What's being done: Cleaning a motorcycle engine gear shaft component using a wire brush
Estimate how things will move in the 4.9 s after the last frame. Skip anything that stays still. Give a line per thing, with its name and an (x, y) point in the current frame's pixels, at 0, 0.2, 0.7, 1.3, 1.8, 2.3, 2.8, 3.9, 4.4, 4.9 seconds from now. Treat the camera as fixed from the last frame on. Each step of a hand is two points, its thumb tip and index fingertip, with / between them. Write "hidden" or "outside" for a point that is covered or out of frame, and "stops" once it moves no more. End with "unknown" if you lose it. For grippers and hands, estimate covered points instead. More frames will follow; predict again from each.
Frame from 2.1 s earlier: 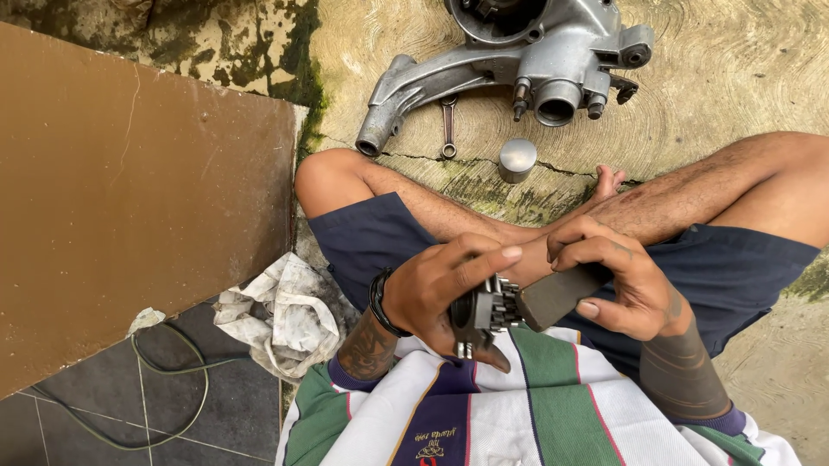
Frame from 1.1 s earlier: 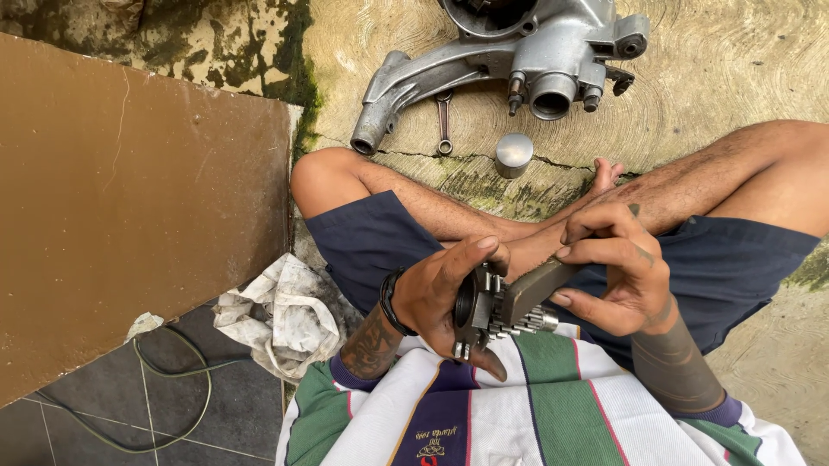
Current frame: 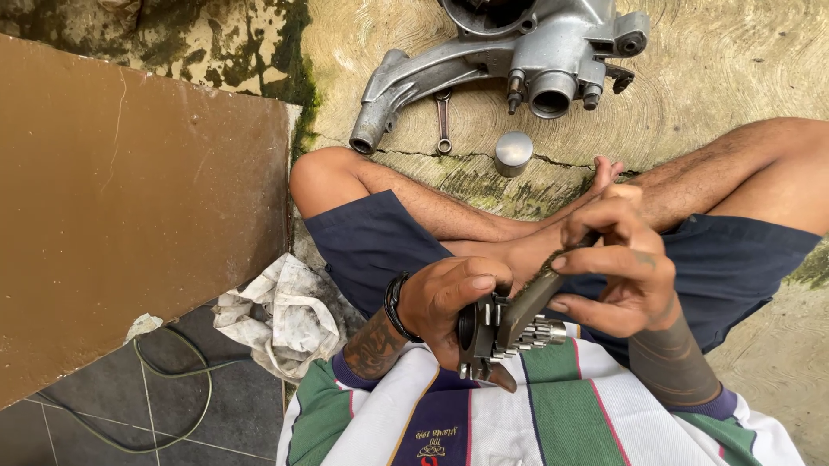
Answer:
metal gear shaft: (497, 333) (499, 327) (504, 307) (506, 321) (497, 326) (508, 326) (508, 323) (496, 350) (499, 426) (506, 457)
wire brush: (560, 264) (557, 261) (571, 234) (559, 255) (558, 279) (573, 246) (598, 241) (577, 253) (596, 311) (606, 383)
left hand: (505, 391)/(488, 280) (503, 383)/(473, 263) (506, 357)/(467, 243) (508, 372)/(463, 261) (507, 382)/(442, 280) (509, 383)/(416, 273) (509, 386)/(505, 289) (515, 390)/(455, 343) (490, 460)/(456, 429) outside
right hand: (555, 301)/(559, 264) (553, 291)/(557, 254) (562, 262)/(564, 222) (558, 289)/(557, 251) (567, 305)/(558, 267) (562, 280)/(564, 241) (593, 262)/(603, 227) (602, 258)/(564, 229) (561, 374)/(550, 295) (560, 430)/(548, 374)

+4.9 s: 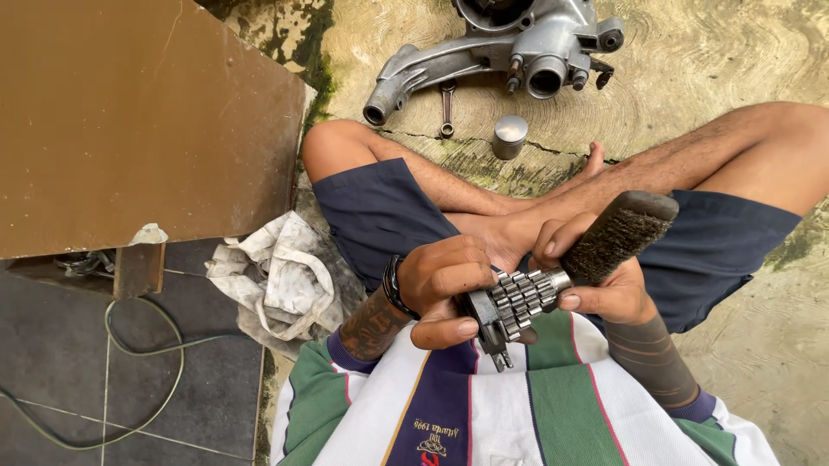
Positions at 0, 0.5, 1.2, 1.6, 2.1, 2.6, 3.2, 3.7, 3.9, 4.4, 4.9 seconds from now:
metal gear shaft: (513, 304) (526, 295) (529, 203) (534, 157) (491, 155) (456, 138) (469, 147) (469, 159) (467, 158) (467, 146) (467, 148)
wire brush: (602, 250) (630, 254) (622, 198) (607, 160) (609, 142) (562, 145) (529, 138) (522, 137) stops
left hand: (474, 316)/(469, 334) (531, 325)/(482, 296) (546, 246)/(507, 149) (510, 155)/(535, 131) (468, 129)/(542, 132) (431, 124)/(481, 101) (445, 124)/(501, 113) (450, 140)/(492, 131) (449, 137)/(492, 129) (446, 122)/(500, 117) (447, 126)/(496, 117)
right hand: (560, 304)/(549, 252) (575, 306)/(575, 268) (566, 222)/(574, 192) (561, 173)/(576, 153) (582, 149)/(585, 134) (547, 154)/(538, 131) (512, 163)/(495, 130) (502, 161)/(506, 157) (498, 163)/(499, 153) (505, 161)/(496, 141) (504, 165)/(490, 138)

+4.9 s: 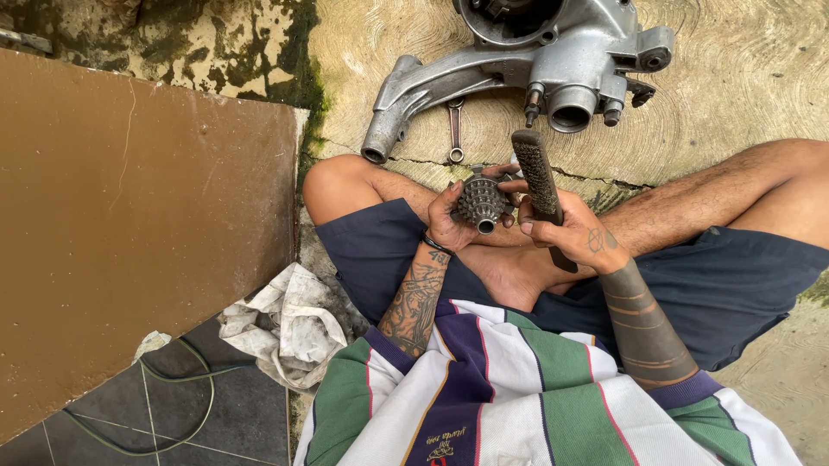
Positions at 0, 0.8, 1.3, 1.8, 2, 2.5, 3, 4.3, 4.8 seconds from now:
metal gear shaft: (481, 203) (479, 207) (482, 216) (496, 195) (492, 196) (481, 195) (488, 196) stops
wire brush: (544, 198) (547, 211) (539, 214) (548, 208) (557, 222) (555, 205) (555, 208) (562, 207) (576, 204)
left hand: (457, 183)/(514, 163) (452, 184)/(503, 178) (455, 192)/(504, 182) (470, 175)/(517, 158) (474, 171)/(514, 154) (459, 170)/(508, 154) (467, 181)/(510, 157) stops
right hand: (523, 226)/(506, 192) (522, 235)/(507, 216) (519, 241)/(502, 207) (562, 229)/(530, 198) (550, 242)/(545, 191) (561, 198)/(547, 178) (539, 215)/(555, 201) (535, 218)/(562, 199) (554, 207)/(576, 196)

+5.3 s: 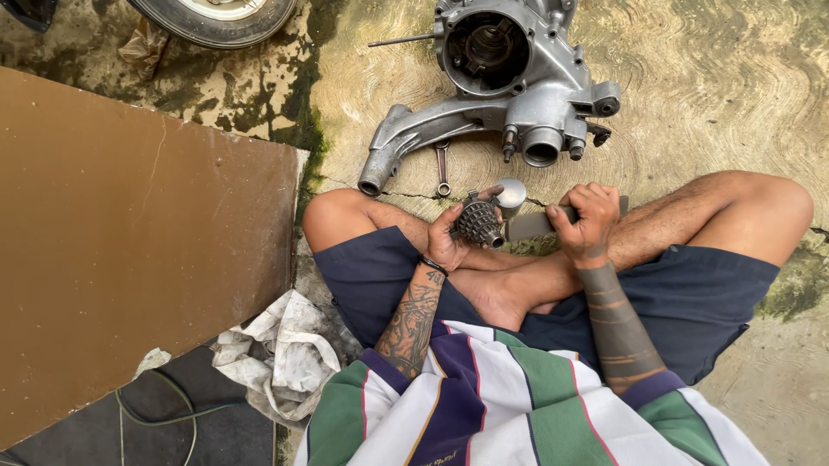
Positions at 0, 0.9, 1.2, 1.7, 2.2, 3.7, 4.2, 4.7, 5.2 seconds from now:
metal gear shaft: (477, 221) (481, 223) (487, 235) (483, 233) (479, 226) (481, 233) (481, 228) stops
wire brush: (563, 217) (564, 218) (557, 221) (552, 217) (546, 226) (545, 212) (539, 211) (538, 210) (535, 205)
left hand: (456, 206)/(494, 188) (464, 205)/(498, 189) (479, 214)/(505, 196) (467, 206)/(504, 192) (457, 202)/(497, 191) (469, 196)/(498, 201) (470, 192)/(500, 200) (465, 192)/(494, 205) (462, 192)/(488, 204)
right hand: (547, 207)/(562, 217) (544, 205)/(562, 218) (532, 210)/(555, 221) (529, 205)/(550, 217) (522, 217)/(544, 225) (525, 197)/(545, 214) (521, 189)/(543, 218) (520, 182)/(541, 220) (514, 183)/(538, 211)

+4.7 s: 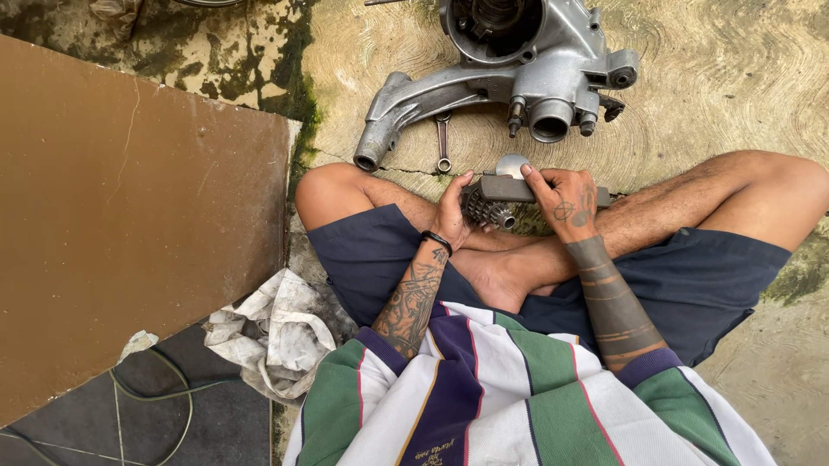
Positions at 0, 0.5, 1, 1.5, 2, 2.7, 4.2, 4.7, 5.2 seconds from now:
metal gear shaft: (484, 207) (481, 208) (478, 202) (480, 208) (484, 207) (480, 212) (468, 191) stops
wire brush: (544, 192) (542, 187) (541, 184) (544, 184) (559, 177) (548, 186) (547, 191) (563, 177) (545, 190)
left hand: (467, 171)/(497, 185) (464, 171)/(491, 185) (462, 166)/(493, 182) (461, 170)/(490, 186) (468, 167)/(499, 191) (460, 164)/(501, 182) (446, 158)/(492, 163) stops
right hand: (527, 161)/(547, 202) (520, 162)/(544, 193) (522, 158)/(545, 192) (519, 161)/(544, 191) (544, 148)/(557, 180) (528, 166)/(548, 187) (527, 164)/(546, 194) (555, 150)/(568, 183) (528, 165)/(548, 194)

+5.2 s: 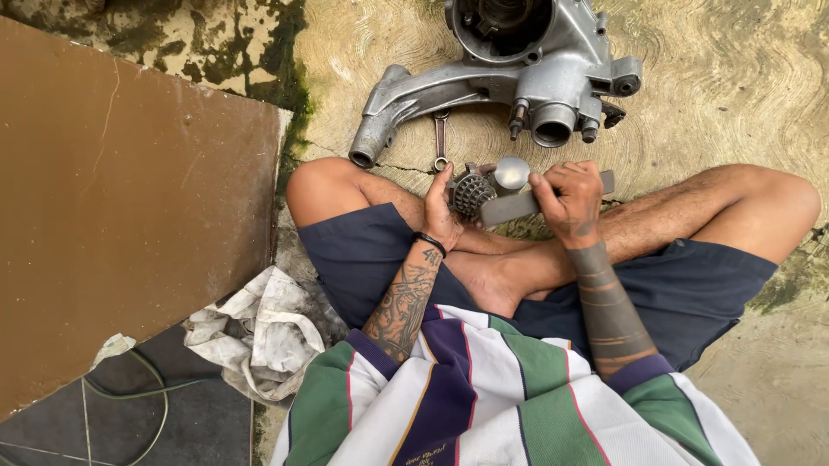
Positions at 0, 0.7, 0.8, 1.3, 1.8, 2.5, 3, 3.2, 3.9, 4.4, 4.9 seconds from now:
metal gear shaft: (471, 195) (475, 196) (475, 194) (474, 199) (481, 211) stops
wire brush: (547, 198) (549, 200) (567, 185) (554, 200) (545, 195) stops
left hand: (450, 164)/(491, 164) (457, 161)/(496, 168) (455, 161)/(492, 169) (455, 165)/(496, 170) (462, 176)/(491, 181) (461, 176)/(493, 184) (469, 174)/(497, 192) (471, 171)/(501, 189) (466, 174)/(499, 187) (467, 173)/(496, 191) (469, 175)/(500, 184)
right hand: (531, 172)/(549, 202) (534, 172)/(549, 204) (560, 157)/(568, 194) (539, 170)/(557, 204) (532, 165)/(547, 202) (527, 166)/(544, 203) (533, 160)/(549, 201) (530, 168)/(552, 208) stops

